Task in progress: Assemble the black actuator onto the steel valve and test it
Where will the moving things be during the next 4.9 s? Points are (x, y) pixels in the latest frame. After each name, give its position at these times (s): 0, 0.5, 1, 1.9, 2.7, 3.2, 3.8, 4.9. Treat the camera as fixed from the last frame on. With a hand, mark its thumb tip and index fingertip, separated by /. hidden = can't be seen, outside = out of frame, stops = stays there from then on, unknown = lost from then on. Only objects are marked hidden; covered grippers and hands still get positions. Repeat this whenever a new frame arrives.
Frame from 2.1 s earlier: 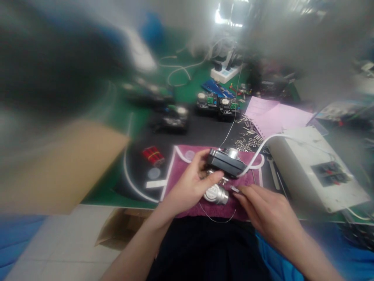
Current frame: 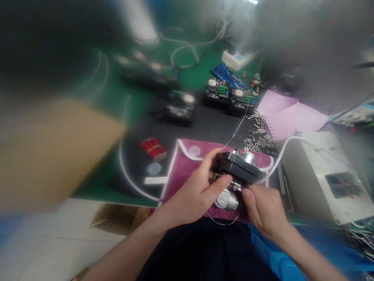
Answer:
black actuator with steel valve: (235, 175) (238, 182) (241, 188) (247, 166) (248, 164) (229, 186) (224, 190) (218, 199)
small steel wrench: (242, 188) (248, 192) (248, 192) (256, 197) (249, 195) (270, 199) (248, 179) (215, 162)
left hand: (230, 178)/(225, 151) (231, 177)/(226, 152) (240, 186)/(225, 149) (257, 182)/(258, 164) (253, 182)/(254, 162) (215, 184)/(214, 176) (218, 177)/(217, 178) (219, 189)/(217, 179)
right hand: (246, 191)/(248, 204) (255, 205)/(252, 194) (270, 210)/(260, 211) (273, 203)/(262, 206) (247, 195)/(253, 208) (282, 219)/(285, 209) (271, 176)/(283, 154) (214, 148)/(207, 135)

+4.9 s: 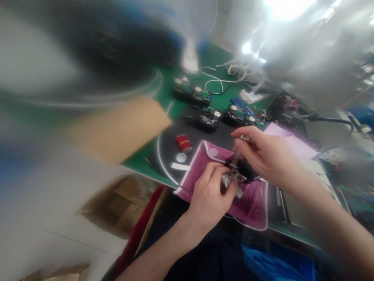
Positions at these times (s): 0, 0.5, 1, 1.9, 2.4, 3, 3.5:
black actuator with steel valve: (238, 176) (239, 174) (241, 170) (247, 179) (248, 179) (247, 193) (242, 179)
small steel wrench: (237, 154) (236, 154) (252, 166) (234, 148) (242, 161) (232, 153) hidden
left hand: (232, 180)/(231, 173) (234, 185)/(231, 174) (236, 183)/(232, 174) (240, 191)/(236, 182) (240, 189)/(235, 186) (241, 196)/(234, 182) (219, 150)/(217, 144)
right hand: (240, 143)/(234, 136) (236, 148)/(233, 142) (261, 162)/(263, 156) (229, 141)/(226, 141) (241, 148)/(240, 147) (235, 145)/(230, 149) (233, 154)/(223, 151)

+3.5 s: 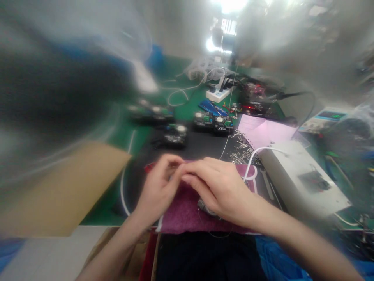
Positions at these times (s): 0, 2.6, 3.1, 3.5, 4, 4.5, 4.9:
black actuator with steel valve: (206, 206) (207, 191) (208, 186) (208, 188) (210, 190) (211, 189) (212, 187)
small steel wrench: hidden hidden (216, 187) (214, 188) (237, 199) (242, 202) (242, 200)
left hand: (187, 170)/(184, 165) (234, 215)/(215, 188) (237, 218)/(214, 186) (235, 217)/(213, 187) (231, 213)/(213, 186) (230, 213)/(213, 186) (225, 208)/(213, 192)
right hand: (188, 180)/(182, 178) (223, 186)/(229, 190) (225, 188)/(230, 195) (227, 185)/(229, 191) (266, 212)/(245, 199) (257, 218)/(255, 213) (245, 206)/(252, 216)

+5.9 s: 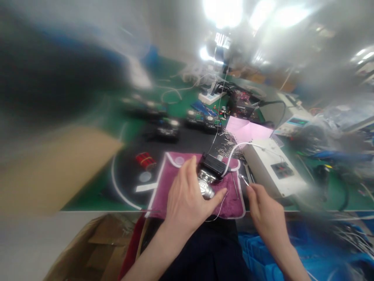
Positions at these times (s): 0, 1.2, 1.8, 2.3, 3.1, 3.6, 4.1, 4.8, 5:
black actuator with steel valve: (210, 172) (238, 175) (243, 181) (243, 173) (233, 165) (224, 168) stops
left hand: (220, 187)/(197, 157) (235, 150)/(246, 155) (244, 159)/(241, 150) (231, 156)/(232, 159) (224, 160)/(220, 151) (214, 151)/(213, 150) (208, 145)/(217, 150) (211, 146)/(220, 152) (211, 146)/(220, 151)
right hand: (248, 191)/(248, 190) (253, 182)/(238, 167) (254, 185)/(241, 168) (238, 182)/(256, 164) (242, 161)/(241, 152) (238, 166)/(238, 153) (232, 165)/(236, 153) (235, 166)/(239, 155) (235, 166)/(239, 156)

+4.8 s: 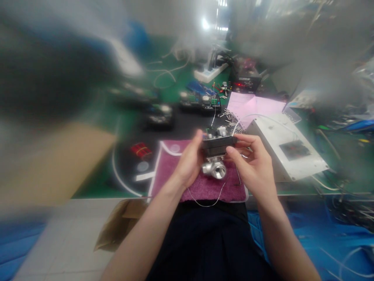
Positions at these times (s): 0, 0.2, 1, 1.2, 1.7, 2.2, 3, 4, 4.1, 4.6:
black actuator with steel valve: (218, 151) (218, 151) (219, 154) (219, 155) (221, 155) (221, 155) (231, 169) (227, 173) stops
left hand: (201, 130)/(215, 135) (201, 130)/(215, 135) (202, 134)/(211, 134) (203, 134)/(212, 134) (204, 135)/(213, 134) (204, 135)/(213, 134) (244, 198)/(217, 147) (242, 202)/(219, 151) stops
right hand: (230, 150)/(236, 138) (230, 151)/(236, 138) (231, 153)/(238, 140) (231, 154)/(238, 141) (232, 156)/(240, 142) (233, 155)/(241, 142) (255, 183)/(257, 170) (237, 177)/(237, 170) (236, 176)/(236, 169) (232, 175)/(235, 171)

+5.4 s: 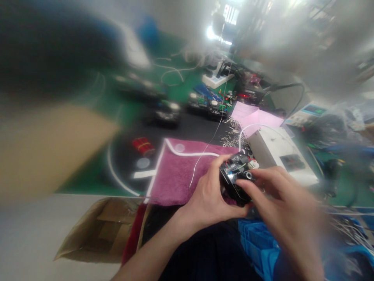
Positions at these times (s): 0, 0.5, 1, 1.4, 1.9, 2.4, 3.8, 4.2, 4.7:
black actuator with steel valve: (237, 178) (237, 177) (237, 178) (237, 177) (237, 178) (237, 178) (237, 178) (237, 178) (242, 171)
left hand: (248, 208)/(230, 156) (248, 208)/(229, 156) (247, 207)/(229, 156) (248, 207)/(229, 156) (248, 207)/(229, 156) (248, 207)/(229, 156) (248, 207)/(229, 156) (248, 207)/(228, 156) (251, 196)/(231, 150)
right hand: (243, 181)/(249, 175) (245, 181)/(250, 176) (245, 183)/(244, 177) (245, 182)/(249, 179) (245, 182)/(247, 179) (245, 182)/(246, 178) (245, 182)/(246, 177) (245, 182)/(245, 177) (276, 178)/(278, 169)

